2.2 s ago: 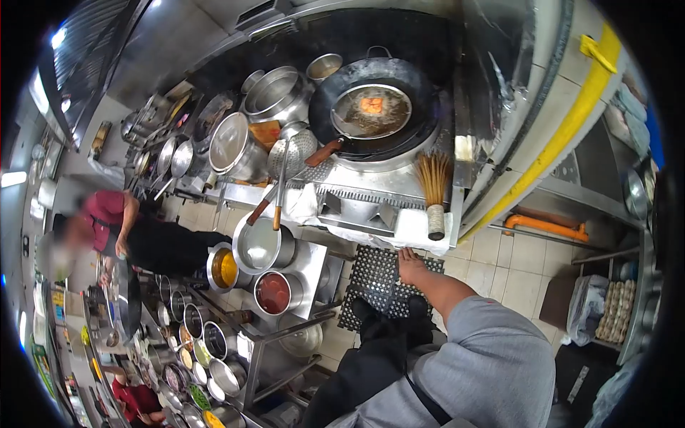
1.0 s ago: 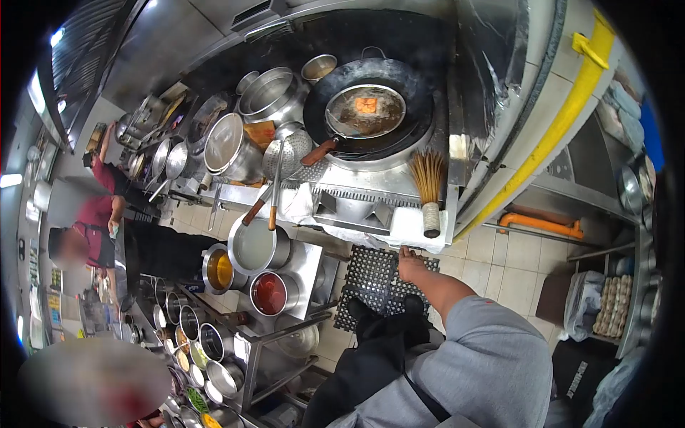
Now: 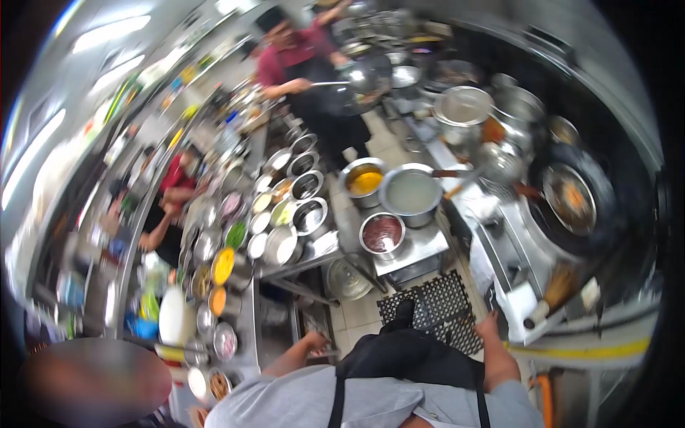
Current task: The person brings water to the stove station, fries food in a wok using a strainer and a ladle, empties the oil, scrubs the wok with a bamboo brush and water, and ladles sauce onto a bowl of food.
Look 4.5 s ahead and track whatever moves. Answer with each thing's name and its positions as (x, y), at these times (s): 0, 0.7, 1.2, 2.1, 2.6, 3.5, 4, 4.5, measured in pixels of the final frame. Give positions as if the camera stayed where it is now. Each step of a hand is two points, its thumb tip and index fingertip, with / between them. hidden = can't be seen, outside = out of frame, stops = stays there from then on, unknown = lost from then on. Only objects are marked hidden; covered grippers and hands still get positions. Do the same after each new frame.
left hand: (330, 341)/(328, 346) (330, 360)/(327, 367) (331, 375)/(332, 371) (347, 340)/(345, 346) (344, 350)/(345, 347) (343, 346)/(347, 341) (348, 340)/(346, 341) (350, 340)/(349, 343)
right hand: (473, 325)/(495, 310) (481, 324)/(491, 318) (478, 325)/(488, 319) (481, 364)/(490, 364) (480, 356)/(490, 356) (473, 364)/(482, 365) (474, 363)/(482, 364) (451, 304)/(455, 306)

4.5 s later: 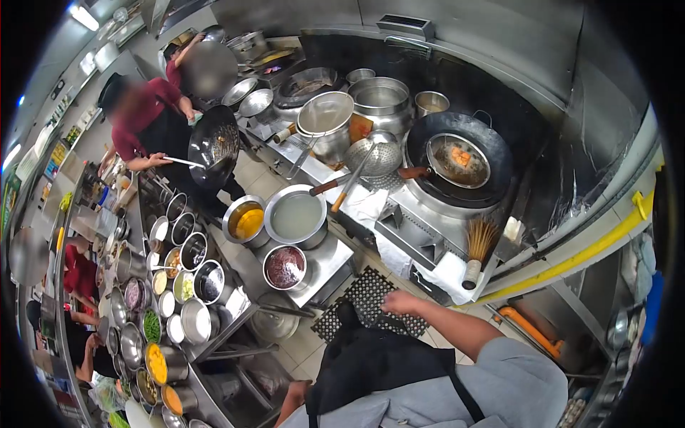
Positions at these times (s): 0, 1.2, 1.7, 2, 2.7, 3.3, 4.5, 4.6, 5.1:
mesh strainer with metal handle: (325, 112) (490, 168) (463, 160) stops
long steel ladle with wooden grip: (361, 166) (361, 166) (361, 166) (361, 166) (361, 166) (361, 166) (367, 169) (364, 172) (391, 156)
left hand: (310, 379)/(311, 382) (430, 164)/(429, 167) (380, 157)/(379, 167) (324, 302)/(323, 302) (317, 308)/(314, 311) (330, 292)/(329, 298) (309, 313)/(307, 321) (306, 303)/(306, 314) (334, 252)/(334, 256)
right hand: (385, 305)/(389, 305) (485, 223)/(484, 225) (477, 273)/(470, 283) (454, 363)/(456, 371) (468, 342)/(468, 344) (462, 354)/(460, 358) (330, 190)/(335, 206) (332, 187)/(333, 199) (377, 185)/(381, 186)

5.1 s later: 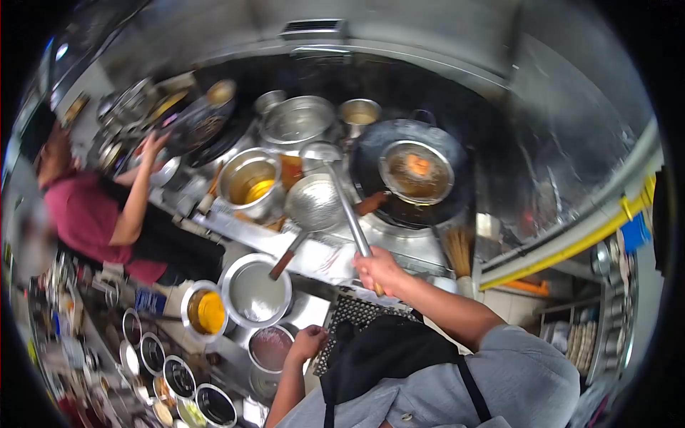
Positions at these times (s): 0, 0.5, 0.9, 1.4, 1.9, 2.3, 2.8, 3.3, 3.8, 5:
mesh strainer with wooden handle: (415, 171) (416, 170) (427, 163) (435, 163) (432, 149) (429, 144) (433, 164) (427, 165) (414, 166) (398, 171)
long steel ladle with wooden grip: (345, 203) (492, 213) (486, 179) (463, 185) (490, 175) (482, 187) (455, 195) (451, 195) (445, 185) (317, 203)
left hand: (325, 332)/(326, 333) (373, 192)/(377, 202) (415, 208)/(413, 210) (413, 205)/(412, 209) (405, 210)/(402, 212) (403, 206)/(400, 207) (404, 210)/(404, 214) (397, 204)/(396, 208) (388, 203)/(382, 214) (332, 264)/(334, 262)
right hand: (356, 263)/(360, 261) (499, 298)/(502, 280) (501, 229)/(500, 215) (484, 236)/(485, 218) (506, 234)/(512, 212) (496, 237)/(497, 220) (478, 238)/(476, 232) (464, 236)/(469, 220) (455, 227)/(461, 209) (369, 264)/(369, 242)

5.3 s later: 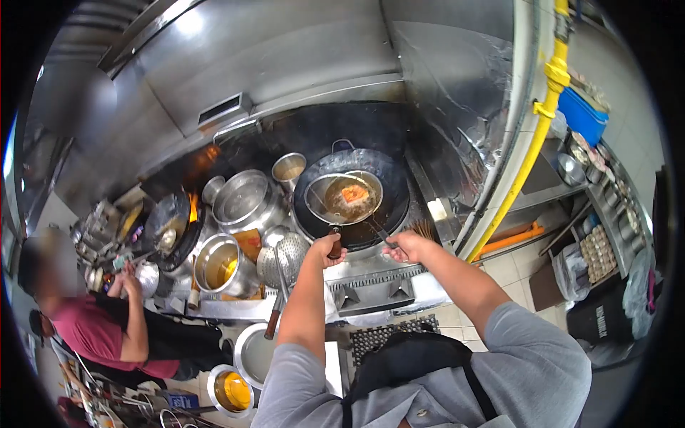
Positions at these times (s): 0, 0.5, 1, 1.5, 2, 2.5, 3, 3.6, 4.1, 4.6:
mesh strainer with wooden handle: (339, 199) (354, 194) (353, 198) (350, 198) (343, 176) (337, 171) (307, 184) (311, 187) (282, 200) (218, 252)
left hand: (337, 235)/(339, 240) (341, 242)/(341, 246) (337, 244)/(337, 246) (334, 237)/(336, 241) (325, 235)/(328, 231) (326, 230)/(325, 220) (313, 246)/(311, 239) (317, 247)/(315, 240) (290, 266)/(289, 262) (217, 315)/(222, 312)
right hand: (390, 239)/(390, 244) (404, 238)/(407, 243) (405, 238)/(407, 242) (406, 238)/(408, 242) (403, 235)/(405, 238) (402, 239)/(404, 239) (404, 241)/(406, 247) (423, 232)/(417, 249) (434, 263)/(432, 273) (440, 307)/(441, 309)

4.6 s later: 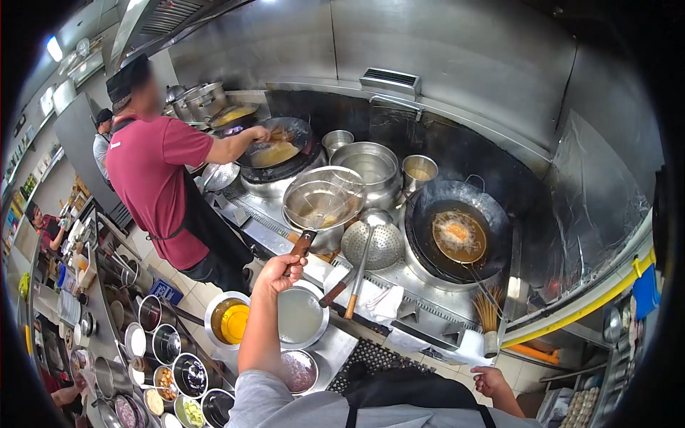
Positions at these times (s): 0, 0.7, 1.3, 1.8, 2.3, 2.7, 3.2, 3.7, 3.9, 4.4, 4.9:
long steel ladle with wooden grip: (364, 257) (364, 257) (364, 257) (364, 257) (364, 257) (364, 257) (364, 257) (364, 257) (364, 257) (376, 243) (433, 232)
left hand: (297, 255)/(304, 256) outside outside unknown
right hand: (475, 368)/(473, 370) (447, 405)/(449, 406) (405, 393)/(411, 394) outside outside outside/(420, 426) (464, 404)/(469, 405) (422, 376)/(421, 380) (365, 328)/(363, 332) (364, 274)/(368, 279) (441, 287)/(447, 285)

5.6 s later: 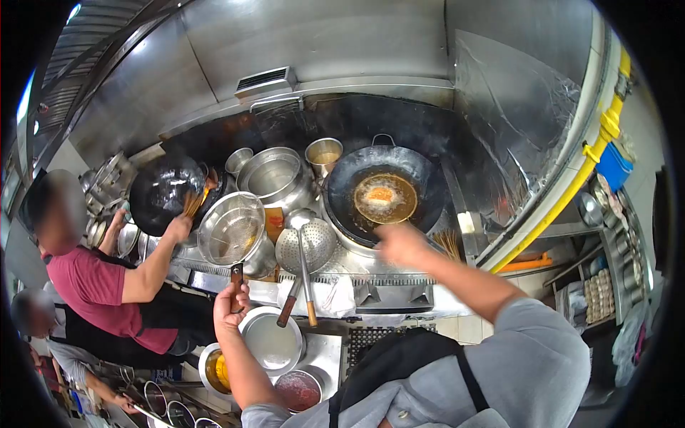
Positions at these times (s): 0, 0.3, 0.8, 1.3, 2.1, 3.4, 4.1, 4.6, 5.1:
mesh strainer with wooden handle: (231, 228) (286, 191) (379, 176) (376, 186) (380, 195) stops
mesh strainer with metal handle: (385, 198) (386, 197) (398, 157) (401, 185) (393, 197) stops
long steel ladle with wooden grip: (303, 260) (303, 260) (303, 260) (303, 260) (303, 260) (303, 260) (302, 265) (329, 219) (452, 216)
left hand: (231, 283)/(243, 280) (301, 261)/(300, 260) (399, 217)/(400, 215) (378, 223)/(382, 226) (368, 325)/(371, 332) (353, 384)/(352, 383) (288, 322)/(305, 317) (331, 287)/(342, 286) (351, 234)/(355, 241)
right hand: (377, 249)/(383, 235) (432, 241)/(434, 246) (456, 239)/(454, 234) (446, 237)/(446, 241) (493, 336)/(488, 346) (481, 340)/(475, 339) (299, 317)/(309, 303) (340, 259)/(344, 259) (474, 273)/(474, 260)

